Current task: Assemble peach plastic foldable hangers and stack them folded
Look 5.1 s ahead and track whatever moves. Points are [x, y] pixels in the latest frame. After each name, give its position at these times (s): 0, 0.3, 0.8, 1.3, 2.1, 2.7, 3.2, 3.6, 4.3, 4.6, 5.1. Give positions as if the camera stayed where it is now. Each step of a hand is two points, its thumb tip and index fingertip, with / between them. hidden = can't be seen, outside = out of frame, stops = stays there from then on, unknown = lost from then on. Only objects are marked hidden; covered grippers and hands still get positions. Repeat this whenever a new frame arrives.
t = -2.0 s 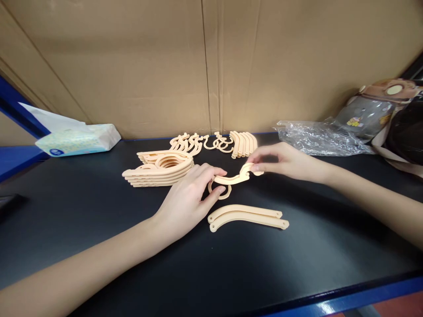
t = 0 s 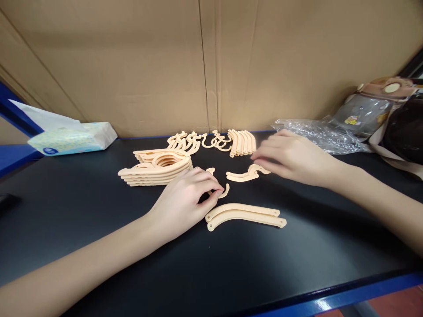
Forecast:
peach plastic hanger hook: [221, 191] [221, 188] [213, 176] [250, 214] [243, 197] [223, 181] [231, 172] [233, 174] [235, 172] stops
left hand: [220, 190]/[223, 193] [220, 193]/[218, 196] [217, 193]/[220, 194] [236, 224]/[246, 226] [228, 207]/[239, 204] [227, 195]/[221, 189] [221, 190]/[229, 176] [217, 182]/[229, 165] [219, 185]/[219, 172] [233, 222]/[219, 222] [230, 220]/[220, 220]
right hand: [257, 161]/[255, 164] [256, 165]/[254, 167] [249, 173]/[239, 162] [241, 192]/[241, 188] [243, 184]/[240, 182] [242, 180]/[230, 174] [237, 182]/[239, 181] [235, 188]/[241, 189] [237, 179]/[238, 186] stops

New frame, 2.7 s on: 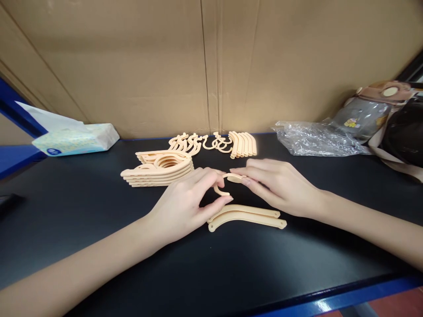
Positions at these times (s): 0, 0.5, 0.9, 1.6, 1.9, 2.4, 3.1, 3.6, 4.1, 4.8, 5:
peach plastic hanger hook: [225, 182] [233, 174] [235, 176] [237, 173] [237, 172] [236, 172] [238, 165] [238, 168] [239, 167] [239, 166] [242, 164]
long peach hanger arm: [247, 217] [247, 217] [247, 217] [247, 217] [247, 217] [248, 217] [247, 196] [212, 209] [213, 193] [220, 195] [221, 193]
left hand: [228, 196]/[222, 190] [222, 190]/[231, 178] [218, 183]/[230, 167] [221, 186]/[221, 173] [234, 223]/[221, 223] [231, 220]/[221, 221] [231, 189]/[220, 191] [218, 166]/[219, 184] [228, 192]/[214, 203] [223, 199]/[211, 211] [215, 202]/[214, 209]
right hand: [243, 181]/[231, 175] [238, 183]/[240, 182] [236, 189]/[242, 190] [238, 180]/[239, 187] [239, 179]/[240, 185] [238, 181]/[238, 185] [240, 173]/[244, 181] [240, 176]/[244, 182] [241, 174]/[245, 181] [239, 178]/[243, 178] [241, 175]/[243, 169]

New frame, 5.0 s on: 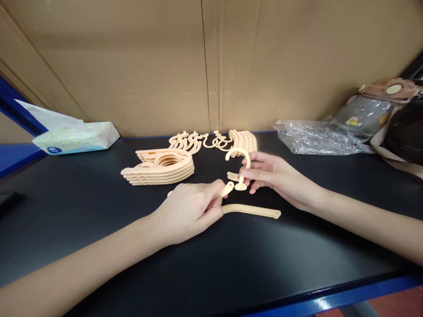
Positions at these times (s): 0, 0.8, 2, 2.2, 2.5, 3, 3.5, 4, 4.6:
left hand: [216, 201]/[214, 207] [223, 198]/[218, 204] [228, 200]/[221, 204] [228, 200]/[221, 204] [229, 199]/[220, 204] [228, 200]/[218, 205] [229, 198]/[218, 204] [229, 199]/[219, 204] [223, 198]/[225, 197]
right hand: [241, 173]/[243, 167] [241, 172]/[238, 160] [240, 176]/[237, 157] [241, 177]/[239, 157] [242, 177]/[242, 157] [241, 177]/[238, 152] [240, 176]/[234, 152] [239, 178]/[233, 153] [237, 182]/[236, 153]

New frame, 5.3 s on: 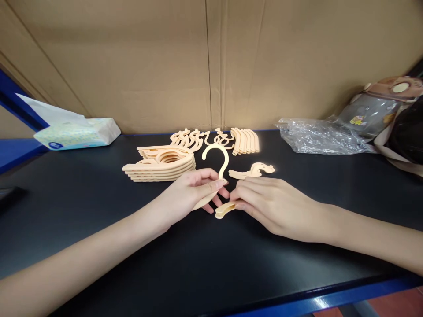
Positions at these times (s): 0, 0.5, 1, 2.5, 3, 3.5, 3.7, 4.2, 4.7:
peach plastic hanger hook: [221, 160] [222, 165] [226, 172] [224, 168] [226, 169] [227, 172] [228, 168] [227, 166] [229, 170]
long peach hanger arm: [204, 201] [197, 205] [197, 211] [197, 210] [197, 212] stops
long peach hanger arm: [229, 207] [239, 196] [241, 193] [242, 194] [242, 191] [241, 197] [242, 199] stops
left hand: [229, 181]/[227, 191] [230, 178]/[233, 186] [232, 187]/[234, 200] [229, 183]/[234, 186] [229, 185]/[234, 185] [233, 191]/[235, 191] [232, 192]/[236, 190] [232, 187]/[237, 189] [233, 188]/[238, 194]
right hand: [238, 203]/[237, 207] [237, 201]/[247, 200] [238, 197]/[247, 194] [242, 197]/[252, 197] [242, 195]/[250, 192] [240, 202]/[252, 199] [240, 203]/[252, 203] [238, 204]/[257, 205] [238, 204]/[259, 207]

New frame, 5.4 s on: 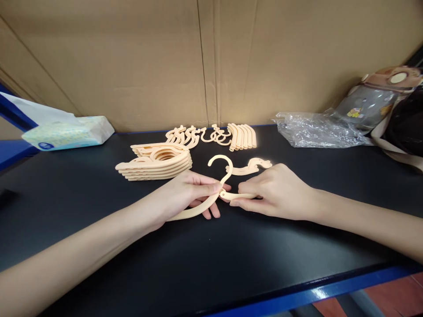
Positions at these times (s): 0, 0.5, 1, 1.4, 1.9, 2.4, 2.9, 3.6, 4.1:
peach plastic hanger hook: [225, 167] [226, 171] [227, 171] [224, 170] [235, 173] [248, 187] [251, 184] stops
long peach hanger arm: [195, 211] [199, 210] [201, 210] [216, 204] [239, 206] [252, 202] [252, 200] [254, 198] [255, 198]
long peach hanger arm: [241, 196] [242, 195] [240, 183] [232, 165] [241, 165] [246, 177] [250, 176] stops
notched peach hanger end piece: [249, 166] [249, 166] hidden hidden hidden hidden [248, 166] [245, 166] [240, 163]
left hand: [228, 187]/[234, 194] [227, 189]/[229, 209] [237, 195]/[222, 210] [238, 203]/[225, 212] [231, 210]/[233, 200] [229, 206]/[232, 199] [229, 203]/[236, 192] [230, 203]/[236, 196] [227, 195]/[240, 178]
right hand: [234, 201]/[253, 203] [235, 202]/[252, 199] [235, 192]/[238, 177] [237, 187]/[230, 178] [251, 174]/[240, 166] [258, 178]/[247, 182] [265, 164]/[267, 163] [267, 169]/[267, 170] [262, 164]/[260, 166]

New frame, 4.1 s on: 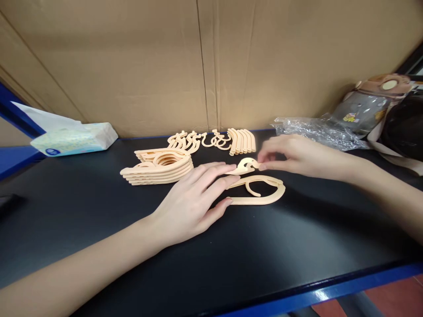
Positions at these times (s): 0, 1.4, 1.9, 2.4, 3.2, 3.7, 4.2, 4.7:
peach plastic hanger hook: [253, 187] [237, 183] [242, 168] [247, 159] [245, 161] [243, 165] stops
long peach hanger arm: [255, 201] [234, 203] [231, 194] [235, 184] [233, 189] [231, 191] stops
long peach hanger arm: [252, 179] [237, 176] [245, 161] [247, 150] [245, 152] [244, 157] stops
notched peach hanger end piece: [241, 167] [215, 182] [213, 181] [219, 184] [218, 189] [220, 191] stops
left hand: [228, 198]/[241, 181] [220, 186]/[217, 184] [220, 183]/[217, 177] [215, 188]/[211, 196] [224, 196]/[210, 197] stops
right hand: [261, 168]/[260, 170] [245, 203]/[249, 206] [236, 197]/[240, 195] [238, 188]/[236, 182] [238, 192]/[230, 188] [239, 194]/[226, 189] [239, 196]/[227, 192] [239, 198]/[229, 192]

